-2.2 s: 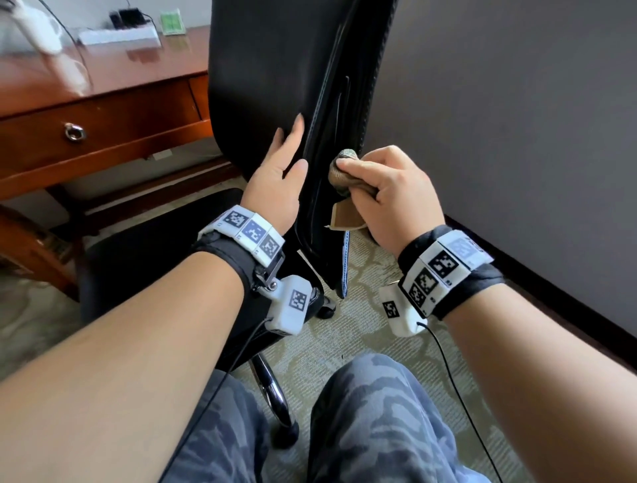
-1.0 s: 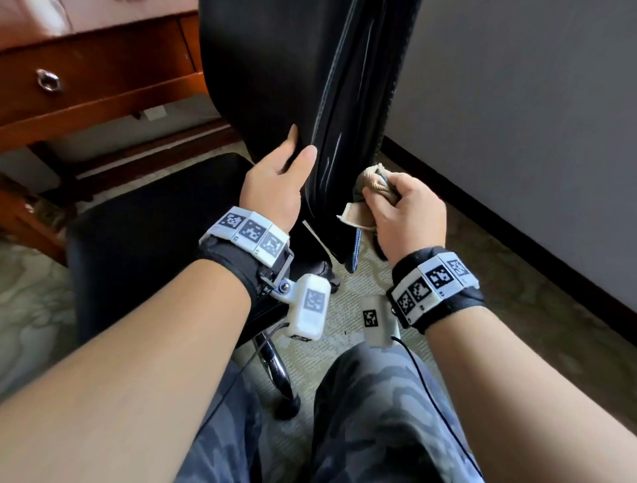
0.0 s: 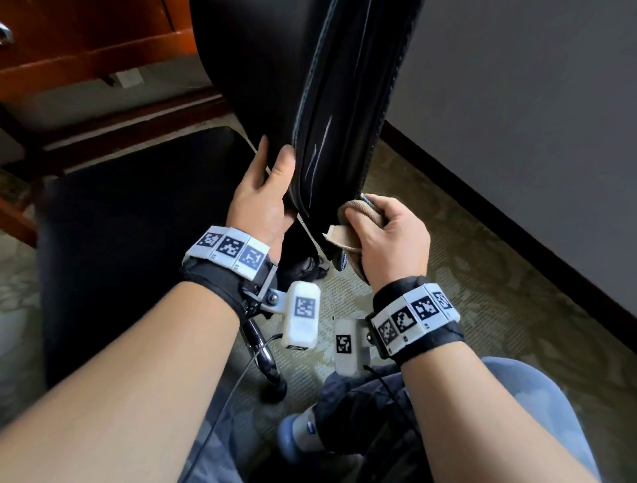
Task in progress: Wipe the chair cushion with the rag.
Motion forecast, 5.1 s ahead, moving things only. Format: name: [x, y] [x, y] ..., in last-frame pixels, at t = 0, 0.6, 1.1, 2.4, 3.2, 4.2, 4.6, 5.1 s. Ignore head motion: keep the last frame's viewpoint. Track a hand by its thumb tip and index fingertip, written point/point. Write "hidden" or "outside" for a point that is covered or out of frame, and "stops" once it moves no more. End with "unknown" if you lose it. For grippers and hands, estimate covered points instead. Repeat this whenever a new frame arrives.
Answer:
beige cloth rag: [353, 225] [350, 222] [351, 218] [358, 218] [350, 256] [345, 255] [343, 256] [342, 260]
left hand: [292, 147]/[275, 137] [295, 144]/[277, 142] [291, 162]/[287, 157] [283, 170]/[292, 180] [297, 169]/[306, 177] [298, 175]/[305, 179] stops
right hand: [354, 207]/[361, 196] [354, 203]/[361, 200] [356, 201]/[360, 197] [359, 203]/[365, 195] [352, 241]/[356, 242] [346, 240]/[350, 249] [344, 245]/[345, 257] [344, 246]/[343, 252]

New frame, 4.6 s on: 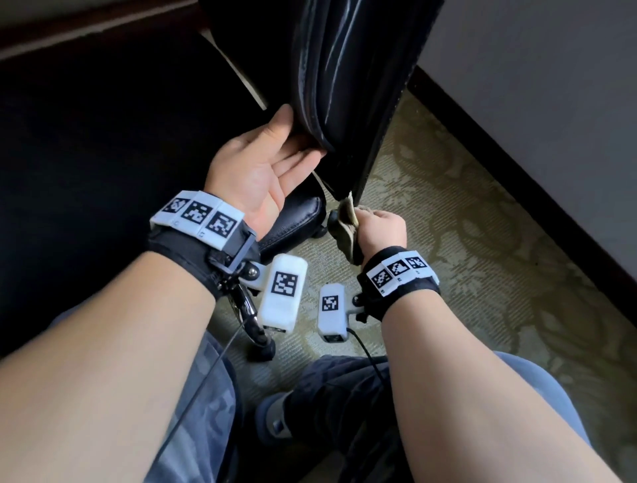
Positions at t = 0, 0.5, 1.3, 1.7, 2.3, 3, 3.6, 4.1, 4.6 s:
beige cloth rag: [346, 227] [345, 232] [363, 207] [380, 155] [421, 127] outside hidden outside hidden
left hand: [287, 117]/[298, 122] [288, 116]/[294, 121] [290, 104]/[289, 102] [280, 89]/[286, 94] [246, 10]/[275, 20] outside unknown
right hand: [348, 213]/[349, 228] [348, 213]/[346, 222] [372, 192]/[368, 203] [390, 125]/[383, 140] [451, 93]/[443, 68] outside unknown

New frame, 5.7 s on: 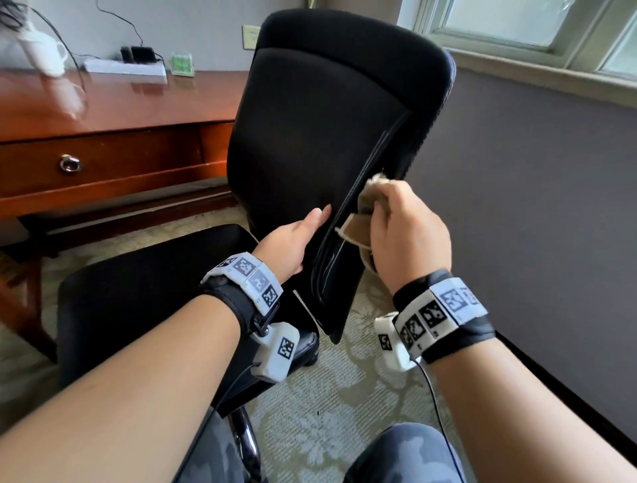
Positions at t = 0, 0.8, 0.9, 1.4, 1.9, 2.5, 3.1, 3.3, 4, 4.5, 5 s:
beige cloth rag: [362, 217] [360, 221] [350, 231] [339, 277] [332, 294] [335, 283] [352, 282] [337, 279] [333, 267] [323, 276] [330, 296]
left hand: [317, 204]/[335, 205] [316, 207]/[335, 204] [317, 213]/[331, 207] [316, 221]/[327, 212] [319, 225]/[329, 214] [319, 234]/[332, 236] [315, 234]/[324, 225] [311, 243]/[322, 236] [306, 244]/[317, 239] [308, 244]/[318, 238] [292, 261]/[304, 260]
right hand: [385, 199]/[373, 193] [384, 209]/[372, 199] [371, 222]/[364, 206] [358, 261]/[350, 249] [344, 289]/[338, 273] [348, 281]/[343, 261] [367, 271]/[358, 259] [352, 271]/[344, 260] [347, 262]/[343, 249] [336, 271]/[329, 262] [343, 285]/[340, 274]

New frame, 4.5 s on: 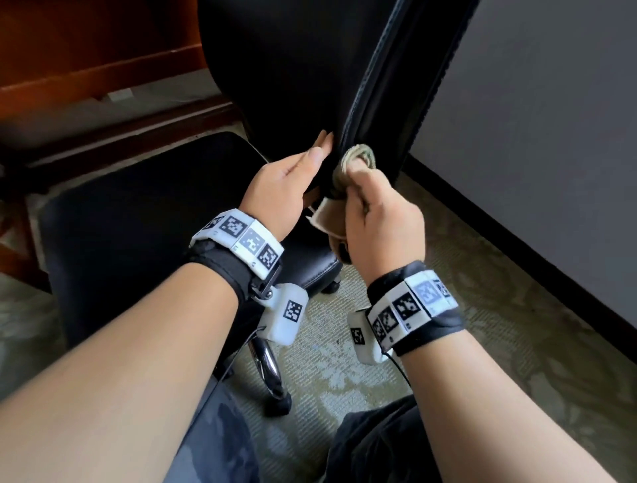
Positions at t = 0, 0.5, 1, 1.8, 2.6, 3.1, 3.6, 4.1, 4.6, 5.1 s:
beige cloth rag: [340, 197] [351, 224] [338, 244] [357, 266] [350, 237] [346, 257] [365, 214] [359, 219] [347, 241] [334, 233]
left hand: [316, 148]/[332, 140] [296, 178]/[312, 177] [301, 185]/[318, 178] [305, 187]/[321, 179] [313, 186]/[321, 172] [316, 185]/[323, 170] [318, 183]/[324, 170] [321, 177]/[325, 170] [313, 181]/[323, 171] [326, 231]/[318, 197]
right hand: [359, 188]/[349, 175] [369, 209]/[364, 193] [351, 232]/[341, 219] [365, 259]/[362, 250] [362, 224]/[364, 207] [347, 253]/[352, 236] [381, 196]/[377, 188] [377, 204]/[372, 192] [359, 224]/[357, 219] [336, 227]/[351, 219]

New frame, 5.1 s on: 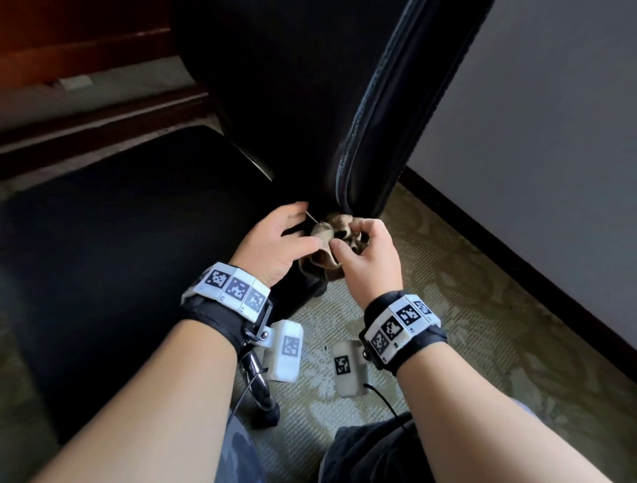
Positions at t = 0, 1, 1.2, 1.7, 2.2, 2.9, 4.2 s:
beige cloth rag: [331, 243] [330, 250] [340, 251] [463, 181] hidden outside outside
left hand: [325, 243]/[313, 204] [298, 244]/[290, 224] [289, 227]/[287, 193] [445, 199]/[434, 143] unknown
right hand: [334, 237]/[350, 227] [347, 244]/[357, 245] [356, 243]/[363, 236] [559, 99]/[496, 112] unknown

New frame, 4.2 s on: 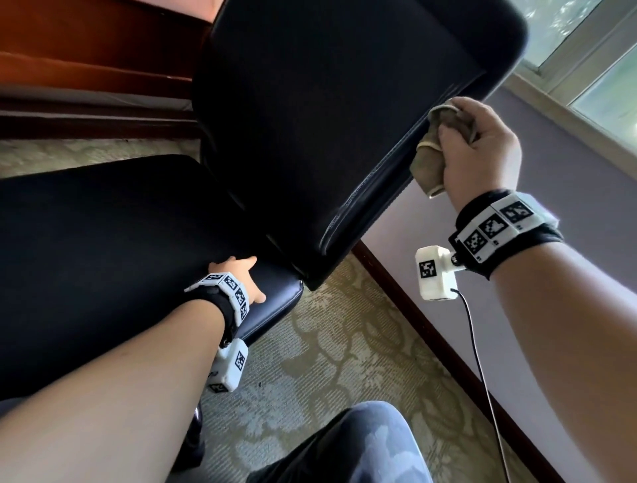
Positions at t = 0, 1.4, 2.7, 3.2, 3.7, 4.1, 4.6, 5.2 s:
beige cloth rag: [436, 148] [419, 142] [382, 180] [341, 215] [376, 183] [375, 187] [340, 216] [329, 244]
left hand: [259, 296]/[252, 256] [247, 310]/[247, 272] stops
right hand: [447, 128]/[451, 101] [434, 126]/[424, 105] [390, 169]/[382, 146] [348, 212]/[338, 193] [389, 166]/[379, 139] [385, 174]/[375, 152] [348, 222]/[338, 198] [336, 236]/[327, 216]

